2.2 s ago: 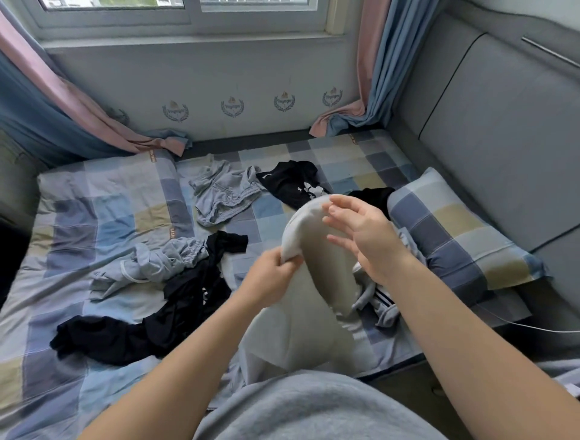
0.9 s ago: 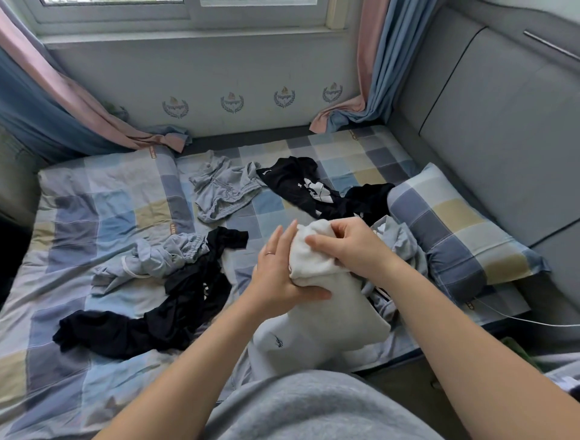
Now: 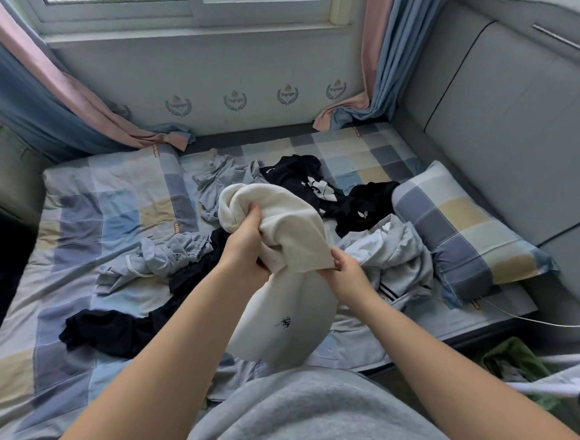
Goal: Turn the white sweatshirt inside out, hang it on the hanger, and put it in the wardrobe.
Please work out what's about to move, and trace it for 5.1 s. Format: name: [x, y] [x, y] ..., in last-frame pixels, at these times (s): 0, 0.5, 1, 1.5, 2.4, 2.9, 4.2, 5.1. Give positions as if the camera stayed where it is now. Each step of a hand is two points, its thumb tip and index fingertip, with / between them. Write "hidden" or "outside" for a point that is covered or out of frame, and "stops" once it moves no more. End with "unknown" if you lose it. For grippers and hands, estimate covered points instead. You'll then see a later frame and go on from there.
white sweatshirt: [283, 272] [324, 270] [312, 263] [273, 264] [342, 274] [310, 240] [341, 334] outside
left hand: [257, 203]/[271, 219] [306, 249]/[290, 243] [293, 242]/[304, 249] [268, 205]/[278, 200] [342, 266]/[329, 254] [296, 165]/[302, 170] [361, 306]/[353, 281] outside
right hand: [310, 265]/[310, 257] [343, 228]/[337, 227] [359, 202]/[344, 210] [350, 226]/[369, 210] [355, 204]/[344, 210] [366, 192]/[348, 201] [408, 307]/[412, 327] unknown

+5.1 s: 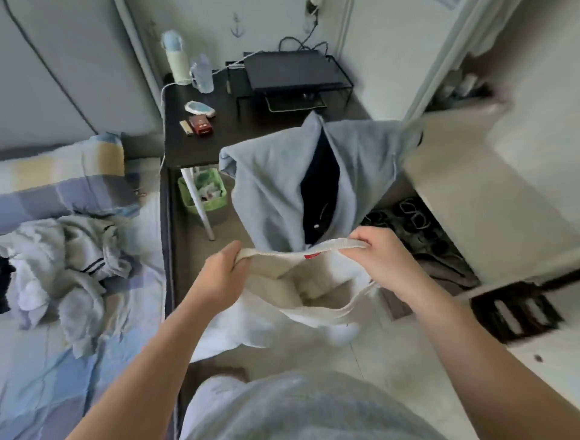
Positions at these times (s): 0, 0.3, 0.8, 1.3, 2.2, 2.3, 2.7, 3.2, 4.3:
white sweatshirt: [281, 299] [403, 310] [473, 244] [566, 58] outside outside outside outside outside
left hand: [242, 256]/[237, 269] [380, 208]/[372, 219] [531, 109]/[521, 122] outside unknown
right hand: [339, 246]/[347, 257] [466, 273]/[463, 274] [564, 259]/[549, 248] outside unknown

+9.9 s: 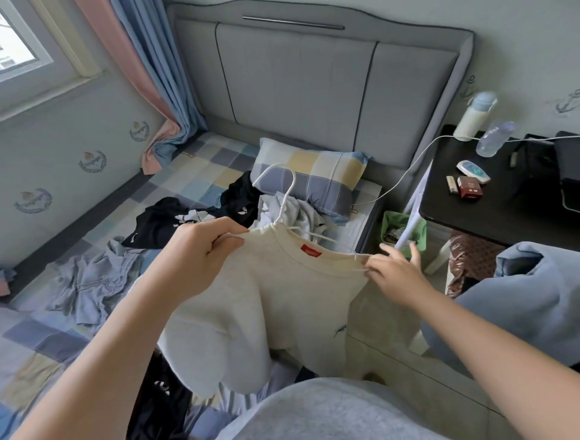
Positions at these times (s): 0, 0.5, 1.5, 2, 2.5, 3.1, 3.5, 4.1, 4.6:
white sweatshirt: [267, 304] [267, 303] [312, 293] [308, 288] [287, 292] [311, 297] [322, 285] [298, 281] [316, 282]
white wire hanger: [283, 231] [312, 231] [359, 226] [370, 222] [357, 235] [340, 238] [326, 226] [289, 209] [325, 207]
left hand: [237, 237]/[245, 234] [271, 238]/[281, 234] [230, 213]/[240, 212] [213, 227]/[218, 227] [223, 234]/[216, 224] [261, 229]/[259, 228] [246, 228]/[249, 227] [214, 226]/[219, 221] [246, 219]/[251, 213]
right hand: [367, 268]/[364, 276] [310, 233]/[311, 244] [356, 211]/[363, 230] [366, 207]/[370, 227] [348, 221]/[353, 240] [334, 228]/[337, 245] [349, 241]/[347, 225] [386, 239]/[395, 237] [405, 234]/[400, 233]

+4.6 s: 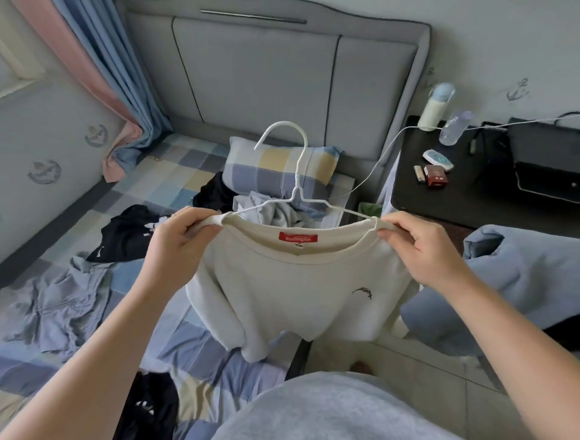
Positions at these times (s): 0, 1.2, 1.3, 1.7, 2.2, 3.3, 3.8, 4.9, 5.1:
white sweatshirt: [295, 286] outside outside outside outside hidden hidden hidden hidden
white wire hanger: [298, 209] outside outside hidden hidden hidden hidden hidden hidden
left hand: [216, 227]/[221, 220] outside outside outside unknown
right hand: [378, 231]/[373, 229] outside outside unknown

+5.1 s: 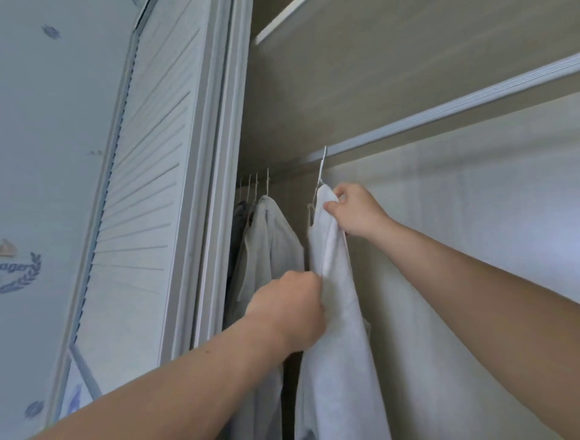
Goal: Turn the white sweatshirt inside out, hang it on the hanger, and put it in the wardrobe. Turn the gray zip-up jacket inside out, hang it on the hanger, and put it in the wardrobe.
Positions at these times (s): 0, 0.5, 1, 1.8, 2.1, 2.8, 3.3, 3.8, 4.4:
white sweatshirt: [337, 331] [285, 315] [301, 364] hidden hidden hidden hidden hidden hidden
white wire hanger: [320, 183] [280, 198] [285, 201] hidden hidden hidden hidden hidden hidden
left hand: [315, 300]/[311, 304] [271, 295]/[274, 292] [292, 339]/[286, 312] unknown
right hand: [326, 202]/[333, 206] [286, 220]/[289, 221] [293, 272]/[299, 241] unknown

